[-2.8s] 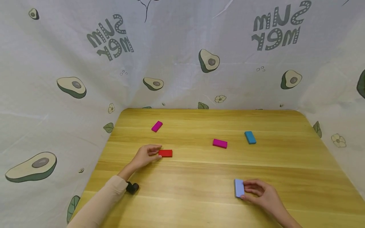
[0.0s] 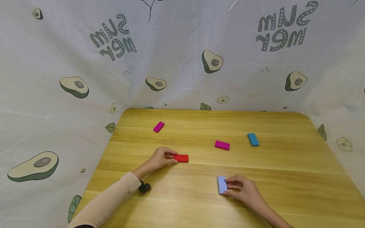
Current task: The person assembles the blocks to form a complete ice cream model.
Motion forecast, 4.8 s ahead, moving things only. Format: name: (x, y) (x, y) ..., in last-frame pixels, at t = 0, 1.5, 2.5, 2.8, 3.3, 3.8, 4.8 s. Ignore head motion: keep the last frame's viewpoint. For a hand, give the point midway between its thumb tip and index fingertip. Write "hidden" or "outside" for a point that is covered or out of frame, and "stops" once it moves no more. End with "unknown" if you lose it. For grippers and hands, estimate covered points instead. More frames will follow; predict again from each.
red block: (181, 158) (191, 159) (196, 161) (197, 161) (199, 162) stops
pale lavender-blue block: (222, 185) (214, 181) (207, 177) (205, 176) (203, 175) stops
left hand: (184, 159) (194, 161) (199, 162) (200, 163) (202, 163) stops
right hand: (231, 189) (223, 186) (215, 181) (213, 180) (211, 178) (209, 177) (210, 174)

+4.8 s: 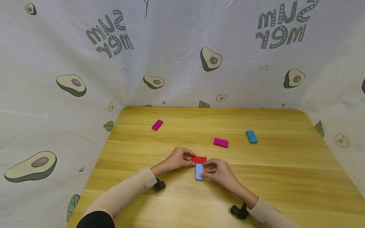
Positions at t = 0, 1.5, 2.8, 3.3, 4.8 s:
magenta block: (221, 142) (221, 142) (218, 144) (214, 146) (205, 152)
right hand: (209, 172) (233, 141) (229, 145) (225, 147) (217, 153)

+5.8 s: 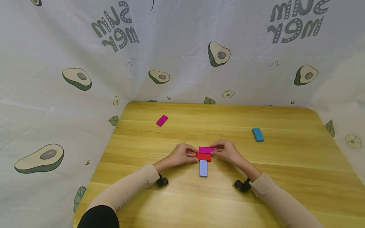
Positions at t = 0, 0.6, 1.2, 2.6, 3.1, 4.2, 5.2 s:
left hand: (205, 158) (205, 157) (205, 156) (204, 155) (199, 148) (169, 122) (166, 121)

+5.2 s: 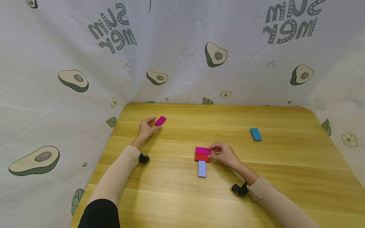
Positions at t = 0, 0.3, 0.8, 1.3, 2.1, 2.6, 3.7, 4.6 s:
magenta block: (160, 121) (160, 121) (161, 121) (160, 122) (165, 124) (169, 126) (185, 131) (192, 137)
left hand: (164, 122) (164, 123) (165, 124) (164, 124) (169, 126) (173, 128) (188, 134) (195, 139)

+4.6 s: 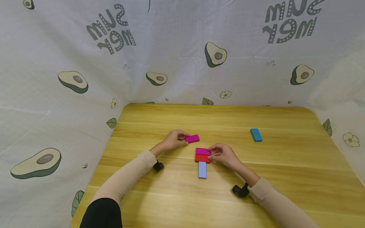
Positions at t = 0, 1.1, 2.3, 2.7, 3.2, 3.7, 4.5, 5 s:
magenta block: (192, 139) (199, 143) (202, 146) stops
left hand: (196, 141) (203, 144) (205, 146) (205, 146) (205, 146) (203, 146) (205, 149) (205, 150)
right hand: (215, 155) (216, 155) (215, 155) (215, 156) (215, 156) (215, 154) (226, 147) (241, 138)

